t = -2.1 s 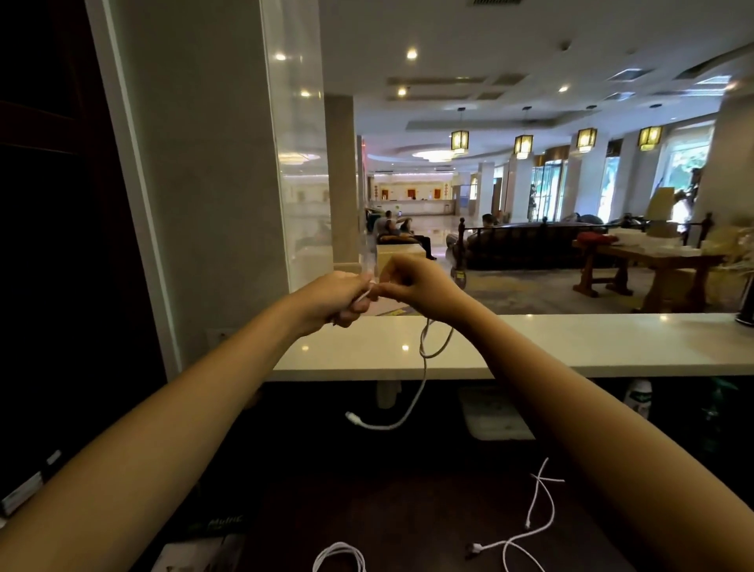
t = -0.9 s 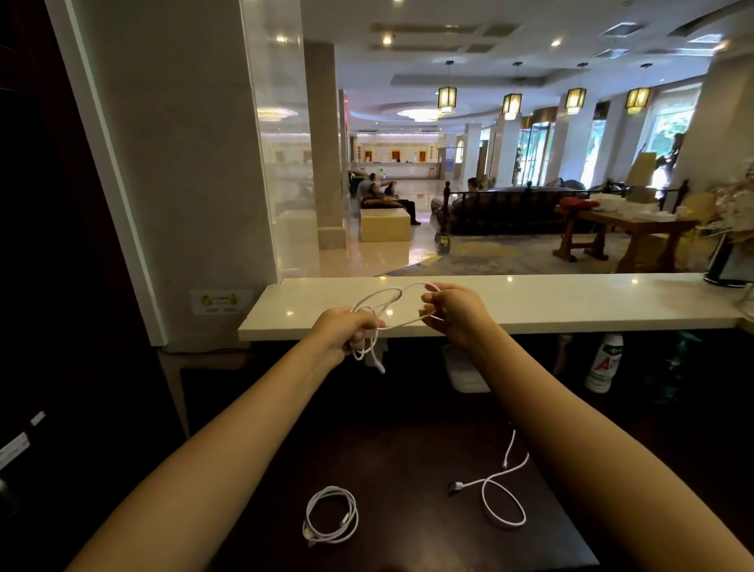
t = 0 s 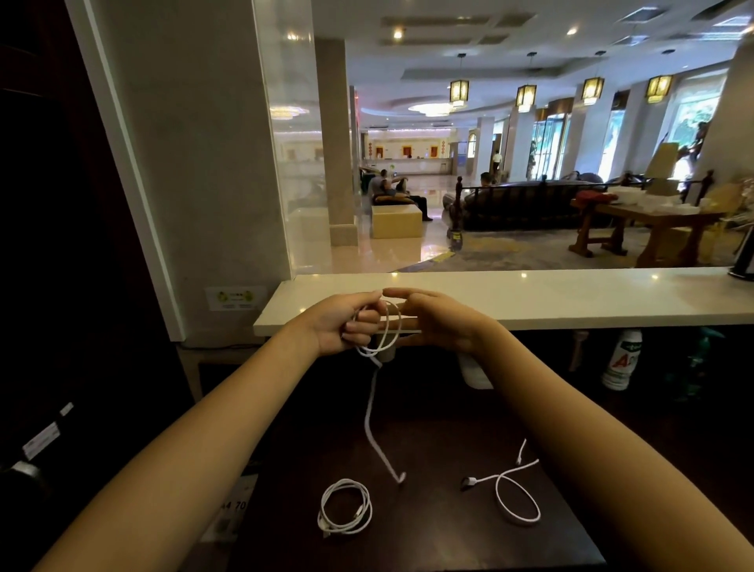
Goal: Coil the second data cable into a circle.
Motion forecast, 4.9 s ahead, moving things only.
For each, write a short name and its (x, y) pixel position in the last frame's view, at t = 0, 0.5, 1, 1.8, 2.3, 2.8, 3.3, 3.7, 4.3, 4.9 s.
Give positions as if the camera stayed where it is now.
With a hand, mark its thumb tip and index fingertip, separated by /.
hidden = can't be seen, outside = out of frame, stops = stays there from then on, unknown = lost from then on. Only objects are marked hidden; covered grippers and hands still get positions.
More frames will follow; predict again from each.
white data cable: (378, 330) (380, 310) (363, 275) (383, 289) (383, 312) (383, 310) (380, 311) (379, 311) (365, 299) (375, 295)
left hand: (381, 293)/(382, 309) (364, 270)/(365, 286) (332, 227)/(354, 223) (362, 253)/(363, 267) (370, 281)/(376, 294) (365, 276)/(368, 292) (362, 279)/(366, 294) (361, 282)/(368, 301) (341, 265)/(349, 283) (352, 274)/(364, 284)
right hand: (397, 308)/(379, 295) (394, 274)/(391, 285) (389, 313)/(382, 329) (377, 273)/(378, 296) (379, 288)/(385, 310) (384, 277)/(391, 297) (383, 300)/(374, 306) (385, 294)/(374, 299) (403, 306)/(391, 304) (388, 309)/(374, 315)

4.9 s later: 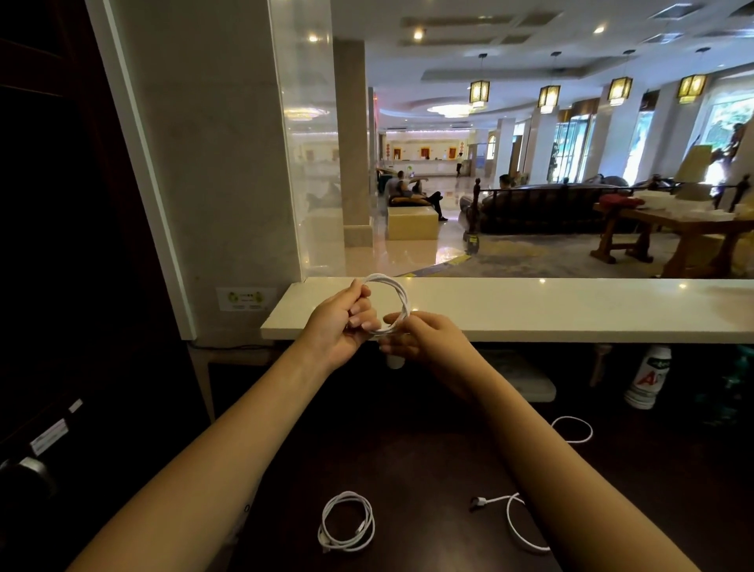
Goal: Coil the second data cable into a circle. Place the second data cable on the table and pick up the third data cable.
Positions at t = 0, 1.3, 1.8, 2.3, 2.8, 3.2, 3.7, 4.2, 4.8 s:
white data cable: (382, 304) (385, 328) (387, 338) (382, 350) (353, 380) (335, 482) (340, 510) (350, 506) (350, 506)
white data cable: (514, 502) (514, 502) (514, 502) (514, 502) (514, 502) (514, 502) (514, 502) (514, 502) (547, 446)
left hand: (358, 281)/(370, 292) (368, 304)/(383, 295) (377, 301)/(381, 339) (366, 309)/(374, 331) (349, 355)/(363, 364) (323, 481)/(322, 476) (329, 513)/(329, 506) (365, 474)/(372, 465) (494, 504)/(494, 506)
right hand: (394, 320)/(379, 325) (397, 312)/(385, 321) (397, 310)/(385, 300) (402, 327)/(385, 332) (367, 355)/(361, 350) (350, 470)/(351, 464) (358, 503)/(358, 500) (448, 485)/(439, 476) (509, 508)/(513, 502)

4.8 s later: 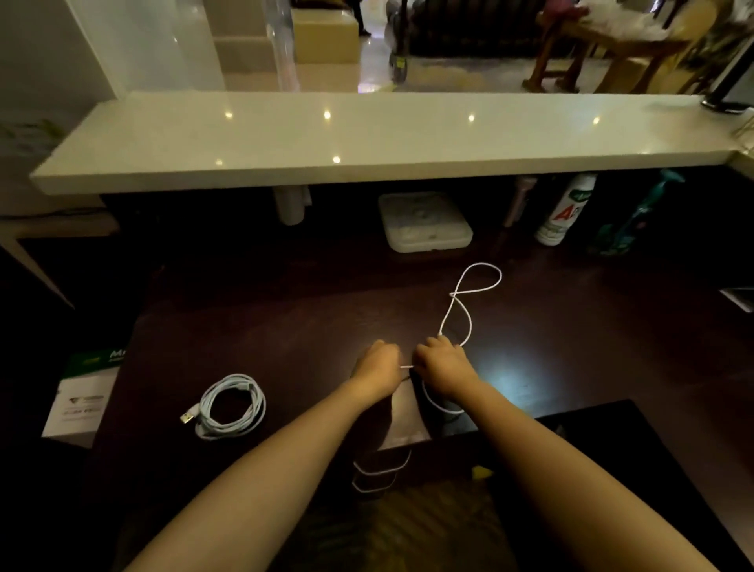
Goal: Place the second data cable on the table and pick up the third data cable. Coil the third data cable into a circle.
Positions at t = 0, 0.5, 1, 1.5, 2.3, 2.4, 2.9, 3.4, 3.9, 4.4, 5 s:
white data cable: (451, 336) (441, 282) (384, 44) (245, 22) outside outside outside outside outside outside outside
left hand: (397, 363)/(398, 363) (382, 124)/(377, 144) outside outside outside outside outside outside outside outside outside
right hand: (413, 362)/(417, 355) (400, 129)/(406, 147) outside/(321, 24) (247, 39)/(271, 91) outside outside outside outside outside (242, 85)/(223, 124) (221, 48)/(223, 107)

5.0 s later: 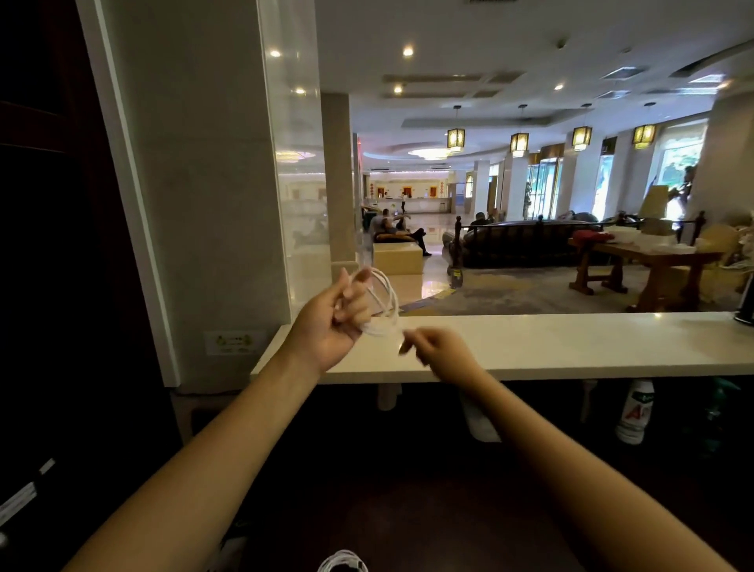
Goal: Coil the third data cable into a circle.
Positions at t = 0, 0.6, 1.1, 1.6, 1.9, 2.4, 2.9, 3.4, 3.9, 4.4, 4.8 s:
white data cable: (375, 302) (384, 357) (393, 367) (364, 346) (377, 341) (381, 351) (387, 367) (358, 340) (372, 349) (375, 350) (384, 352)
left hand: (354, 271)/(374, 275) (378, 320)/(383, 335) (379, 325)/(389, 340) (341, 331)/(354, 333) (352, 318)/(360, 326) (365, 323)/(374, 335) (365, 328)/(375, 341) (333, 313)/(344, 323) (351, 326)/(365, 342) (357, 333)/(371, 349) (361, 333)/(369, 339)
right hand: (405, 330)/(401, 353) (388, 317)/(389, 327) (388, 342)/(390, 352) (393, 351)/(394, 355) (400, 385)/(390, 389) (385, 327)/(379, 336) (392, 319)/(388, 345) (413, 356)/(397, 368) (388, 311)/(377, 302) (391, 304)/(381, 298) (391, 337)/(375, 354)

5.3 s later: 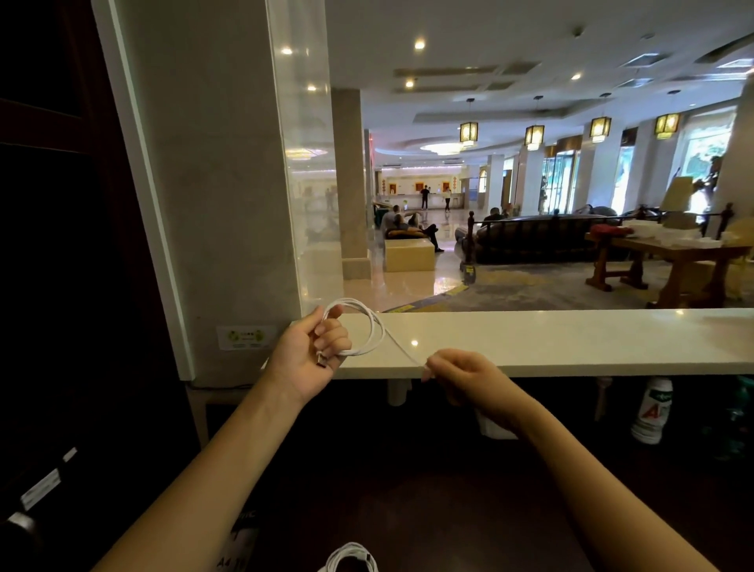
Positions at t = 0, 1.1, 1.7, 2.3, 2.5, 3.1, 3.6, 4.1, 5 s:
white data cable: (355, 328) (367, 338) (354, 329) (370, 343) (369, 337) (372, 334) (362, 338) (365, 345) (361, 364)
left hand: (327, 306)/(340, 312) (344, 319)/(356, 330) (328, 308)/(338, 312) (348, 320)/(371, 325) (331, 340)/(355, 341) (311, 378)/(328, 364) (287, 326)/(304, 333) (312, 349)/(325, 338) (347, 351)/(352, 339)
right hand: (429, 358)/(423, 379) (368, 350)/(375, 347) (376, 407)/(371, 416) (377, 328)/(373, 346) (378, 324)/(374, 342) (384, 325)/(377, 339) (377, 329)/(369, 347) (378, 340)/(375, 352) (367, 349)/(364, 366)

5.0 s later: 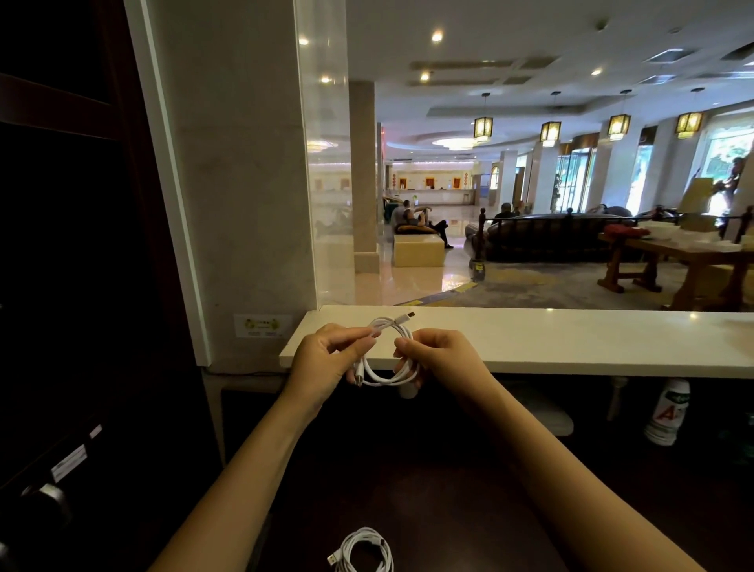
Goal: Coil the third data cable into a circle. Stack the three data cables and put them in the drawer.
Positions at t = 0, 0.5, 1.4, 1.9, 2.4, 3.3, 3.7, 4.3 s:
white data cable: (388, 353) (387, 352) (377, 379) (380, 410) (384, 409) (369, 521) (362, 555) (366, 562)
left hand: (374, 339)/(379, 327) (378, 342)/(383, 328) (363, 341)/(373, 329) (378, 372)/(389, 366) (377, 373)/(384, 362) (356, 525)/(359, 521) (348, 554)/(340, 546) (353, 545)/(349, 533)
right hand: (394, 338)/(391, 355) (396, 338)/(389, 354) (388, 370)/(382, 387) (389, 355)/(378, 382) (385, 383)/(389, 389) (385, 508)/(394, 504) (374, 549)/(386, 545) (373, 567)/(384, 552)

